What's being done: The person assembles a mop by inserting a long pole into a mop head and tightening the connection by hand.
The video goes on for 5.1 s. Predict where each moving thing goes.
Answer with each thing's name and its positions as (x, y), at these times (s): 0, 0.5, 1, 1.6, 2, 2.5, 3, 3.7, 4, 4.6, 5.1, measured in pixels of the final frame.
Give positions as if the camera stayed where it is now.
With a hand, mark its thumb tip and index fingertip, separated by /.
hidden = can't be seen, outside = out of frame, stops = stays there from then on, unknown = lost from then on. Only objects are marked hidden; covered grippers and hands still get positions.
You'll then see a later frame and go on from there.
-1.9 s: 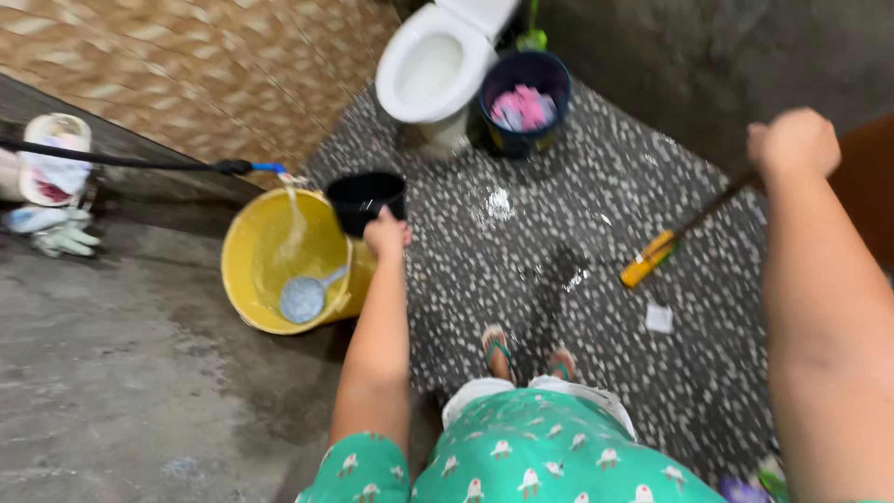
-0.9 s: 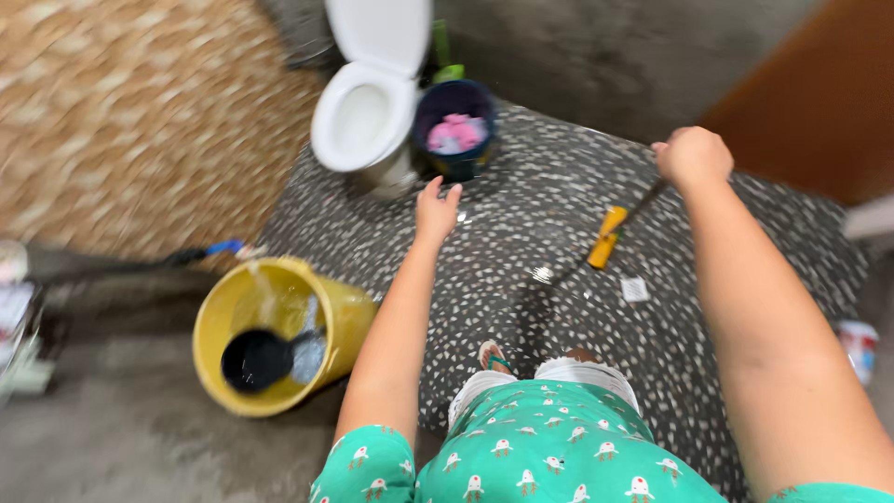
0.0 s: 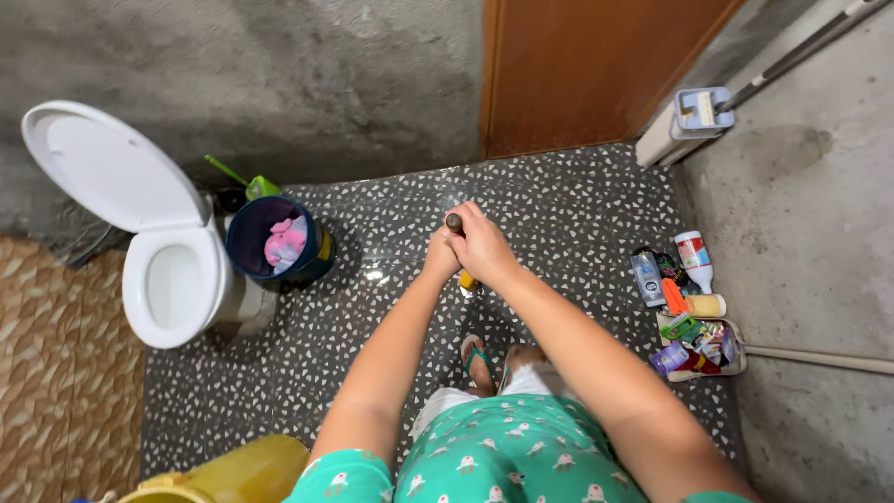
yellow floor brush with long wooden handle: (465, 277) (552, 174) (676, 121) (553, 165) (409, 253) (595, 136) (602, 191) (404, 302) (523, 267) (476, 300) (343, 310)
left hand: (470, 235)/(467, 230) (535, 190)/(535, 179) (638, 163)/(646, 149) (512, 204)/(516, 207) (382, 244)/(384, 243) (539, 191)/(532, 183) (530, 218)/(528, 213) (361, 304)/(362, 303) (477, 277)/(478, 278) (420, 301)/(431, 303) (350, 308)/(355, 307)
right hand: (444, 234)/(449, 223) (517, 184)/(528, 173) (623, 142)/(635, 140) (478, 203)/(490, 203) (343, 251)/(357, 256) (537, 129)/(553, 135) (520, 214)/(535, 217) (331, 324)/(350, 328) (451, 280)/(467, 288) (377, 297)/(388, 308) (314, 304)/(334, 322)

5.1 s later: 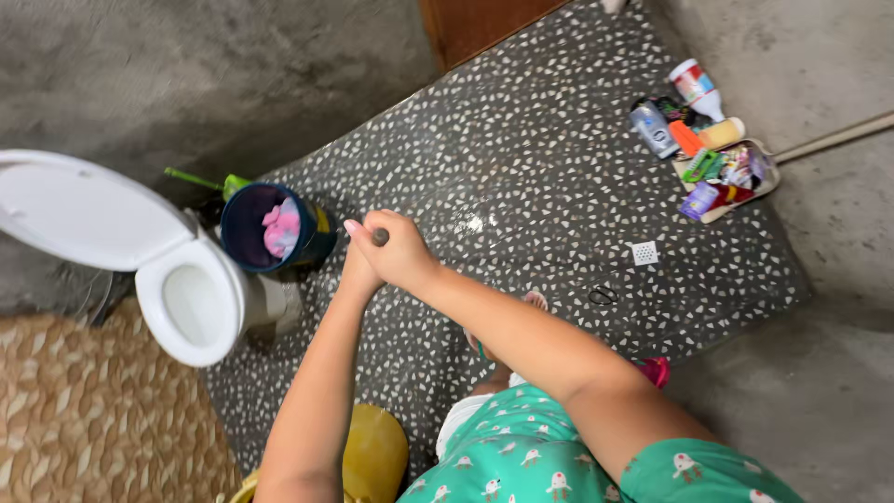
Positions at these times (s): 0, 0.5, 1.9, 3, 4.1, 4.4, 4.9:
yellow floor brush with long wooden handle: (380, 238) (532, 198) (663, 338) (521, 298) (626, 222) (587, 220) (440, 245)
left hand: (386, 240)/(391, 240) (485, 225)/(487, 224) (606, 356)/(613, 352) (502, 317)/(502, 315) (564, 259)/(567, 216) (556, 253)/(556, 223) (416, 226)/(420, 217)
right hand: (350, 229)/(376, 243) (426, 212)/(444, 221) (591, 361)/(602, 375) (447, 333)/(447, 332) (537, 244)/(544, 249) (515, 251)/(527, 261) (359, 220)/(378, 235)

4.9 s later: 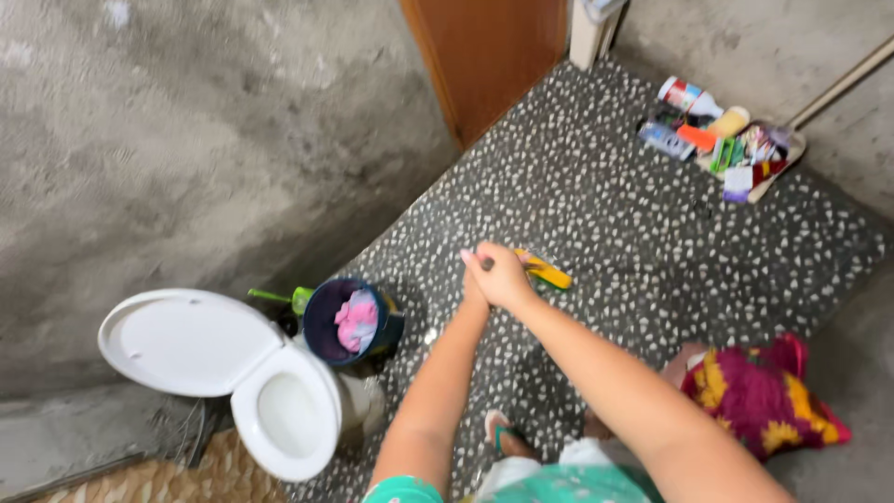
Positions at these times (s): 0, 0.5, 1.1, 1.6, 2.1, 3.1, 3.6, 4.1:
yellow floor brush with long wooden handle: (534, 267) (506, 207) (635, 85) (538, 246) (440, 477) outside outside outside
left hand: (501, 262)/(500, 255) (497, 231)/(486, 211) (544, 233)/(523, 221) (507, 344)/(486, 330) (397, 502)/(399, 471) outside outside outside
right hand: (465, 258)/(484, 268) (461, 247)/(476, 244) (579, 136)/(592, 136) (489, 328)/(499, 326) outside outside outside outside

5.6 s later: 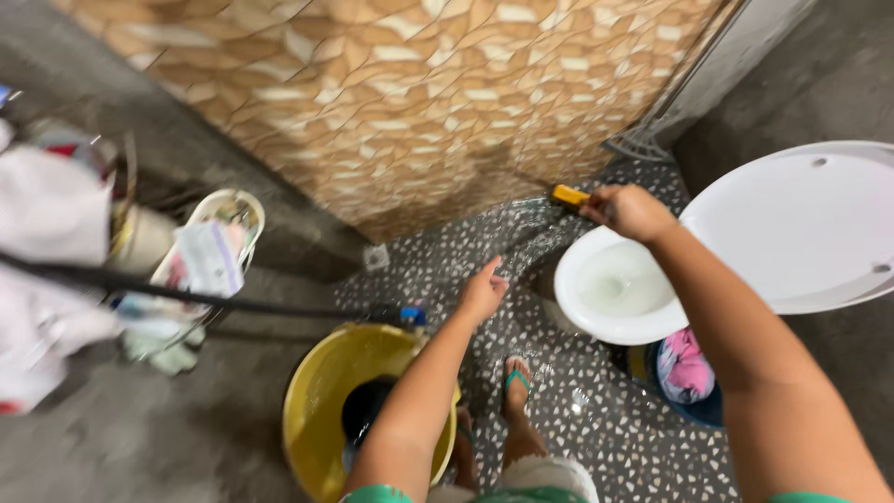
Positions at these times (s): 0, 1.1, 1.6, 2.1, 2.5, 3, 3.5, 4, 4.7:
yellow floor brush with long wooden handle: (581, 203) (535, 274) (479, 292) (447, 286) (458, 260) (457, 298) (464, 312) (449, 321) (469, 320)
left hand: (506, 288)/(498, 261) (508, 295)/(500, 277) (461, 311)/(454, 292) (411, 348)/(404, 331) (421, 330)/(415, 314) (436, 346)/(428, 330) (422, 362)/(415, 349) (454, 334)/(420, 321) (451, 328)/(455, 297)
right hand: (587, 215)/(591, 209) (544, 317)/(551, 328) (541, 298)/(541, 293) (531, 279)/(519, 269) (539, 261)/(542, 255) (536, 309)/(539, 302) (510, 327)/(517, 329) (497, 338)/(499, 336) (518, 348)/(491, 320)

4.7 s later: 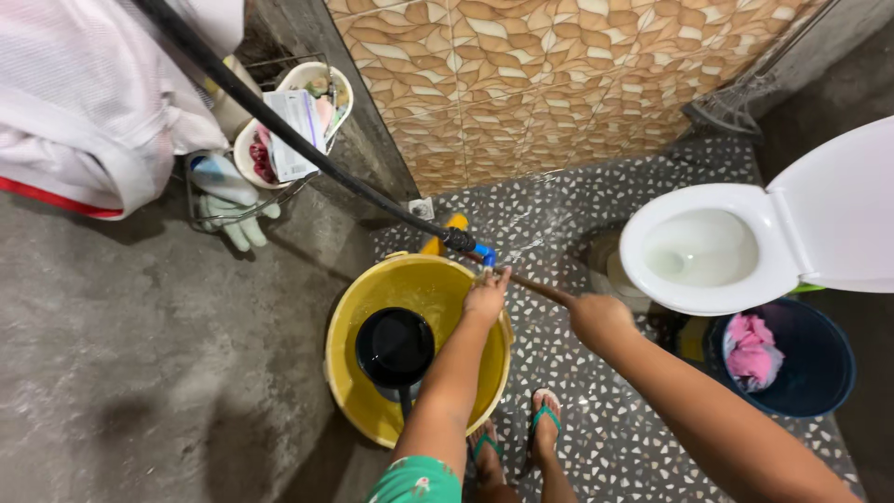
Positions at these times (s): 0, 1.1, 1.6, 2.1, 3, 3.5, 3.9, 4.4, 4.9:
yellow floor brush with long wooden handle: (531, 285) (506, 256) (696, 202) (673, 181) (697, 231) (552, 276) (480, 275) (477, 273) (441, 259)
left hand: (496, 297)/(502, 267) (493, 291)/(485, 259) (535, 239)/(526, 210) (514, 227)/(509, 205) (571, 244)/(567, 223) (546, 283)/(540, 261) (514, 304)/(514, 277) (429, 251)/(428, 234) (422, 237)/(418, 220)
right hand: (582, 318)/(553, 288) (563, 279)/(555, 274) (749, 236)/(746, 238) (636, 234)/(638, 234) (698, 277)/(699, 284) (596, 314)/(587, 306) (561, 313)/(517, 291) (547, 278)/(538, 277) (482, 272)/(480, 271)

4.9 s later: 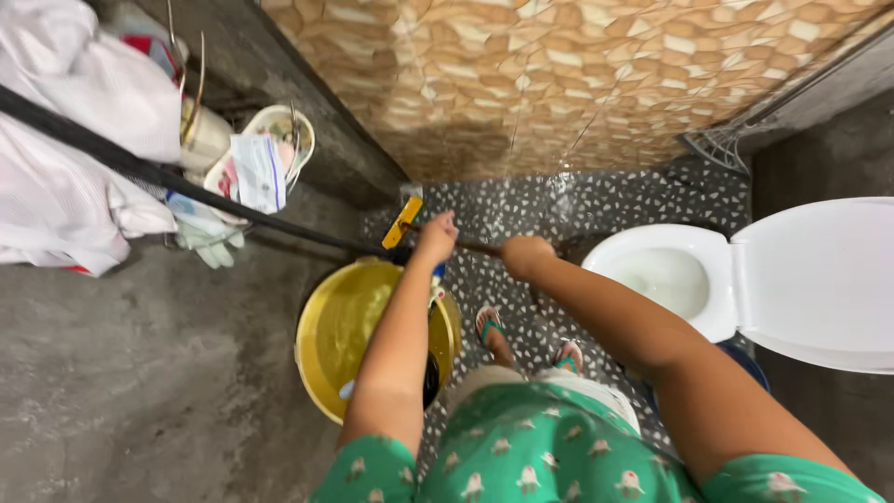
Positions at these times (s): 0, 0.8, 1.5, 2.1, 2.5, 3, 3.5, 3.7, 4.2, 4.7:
yellow floor brush with long wooden handle: (472, 247) (501, 253) (763, 146) (841, 89) (826, 65) outside outside outside hidden hidden
left hand: (455, 229)/(452, 213) (540, 270)/(556, 244) (752, 166)/(754, 130) (763, 107)/(777, 76) (781, 77)/(798, 51) (823, 82)/(839, 50) outside outside outside outside
right hand: (510, 260)/(509, 260) (583, 278)/(580, 268) (784, 126)/(802, 121) outside outside (893, 43)/outside outside outside outside outside

